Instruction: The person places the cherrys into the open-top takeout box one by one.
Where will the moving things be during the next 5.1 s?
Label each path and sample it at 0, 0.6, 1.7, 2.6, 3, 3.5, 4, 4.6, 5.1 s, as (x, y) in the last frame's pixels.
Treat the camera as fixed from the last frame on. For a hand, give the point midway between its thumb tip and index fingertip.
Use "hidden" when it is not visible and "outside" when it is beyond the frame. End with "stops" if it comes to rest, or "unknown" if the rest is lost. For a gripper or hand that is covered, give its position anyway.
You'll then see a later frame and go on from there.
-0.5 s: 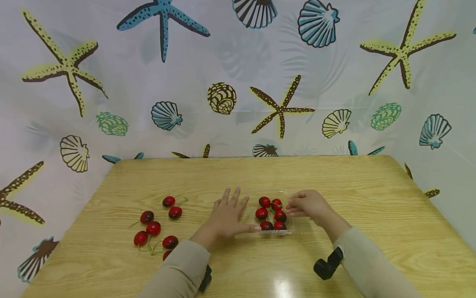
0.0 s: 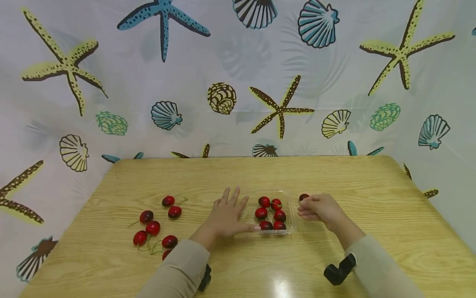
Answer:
pair of red cherries: (310, 202) (310, 202) (310, 202) (311, 202) (309, 199) (309, 198) (308, 195) (305, 189) (295, 192)
right hand: (283, 197) (292, 204) (299, 208) (299, 206) (299, 201) (299, 197) (299, 194) (297, 190) (290, 191)

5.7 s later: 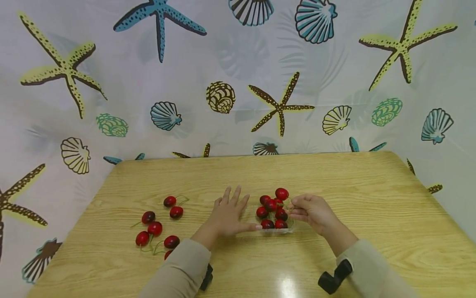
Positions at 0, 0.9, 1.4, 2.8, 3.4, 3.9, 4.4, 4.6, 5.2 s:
pair of red cherries: (277, 199) (263, 211) (260, 212) (246, 215) stops
right hand: (273, 196) (260, 200) (258, 200) (258, 198) (263, 198) (265, 196) (256, 199) (256, 200) unknown

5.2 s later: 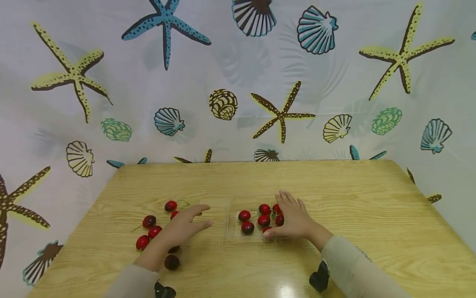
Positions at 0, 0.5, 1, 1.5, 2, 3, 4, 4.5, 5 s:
pair of red cherries: (149, 238) (149, 238) (149, 238) (149, 238) (149, 238) (149, 238) (150, 235) (153, 234) (158, 223)
left hand: (204, 207) (186, 208) (170, 217) (163, 226) (160, 233) (140, 235) (143, 239) (142, 234) (145, 226)

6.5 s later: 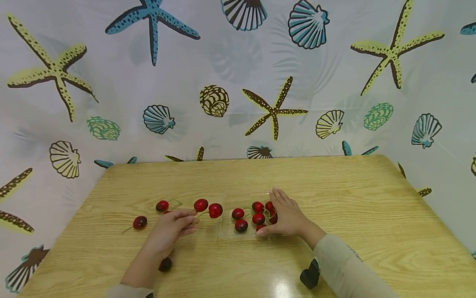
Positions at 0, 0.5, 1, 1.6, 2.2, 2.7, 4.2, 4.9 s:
pair of red cherries: (208, 208) (226, 208) (238, 210) (242, 213) (247, 220) (246, 221) stops
left hand: (187, 208) (204, 207) (214, 208) (219, 208) (223, 208) (223, 207) (212, 204) (195, 208)

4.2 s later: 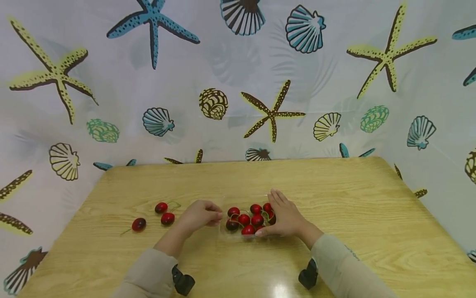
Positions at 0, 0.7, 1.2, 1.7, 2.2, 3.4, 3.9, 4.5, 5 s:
pair of red cherries: (162, 256) (162, 256) (162, 256) (162, 256) (162, 256) (164, 255) (164, 257) (164, 255) (168, 245)
left hand: (211, 206) (194, 210) (183, 215) (173, 217) (161, 222) (145, 241) (145, 245) (142, 243) (146, 234)

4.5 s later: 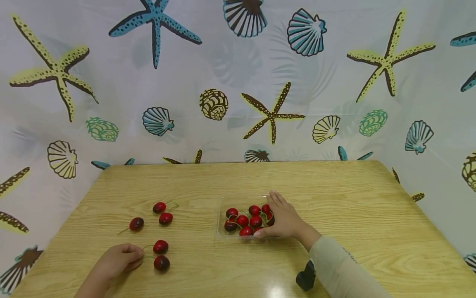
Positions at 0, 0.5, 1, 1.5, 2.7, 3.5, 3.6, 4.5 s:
pair of red cherries: (161, 255) (166, 245) (176, 231) (198, 222) (234, 210) (254, 212) (255, 213) (262, 215)
left hand: (140, 243) (144, 234) (153, 221) (173, 210) (209, 201) (228, 201) (230, 201) (234, 201)

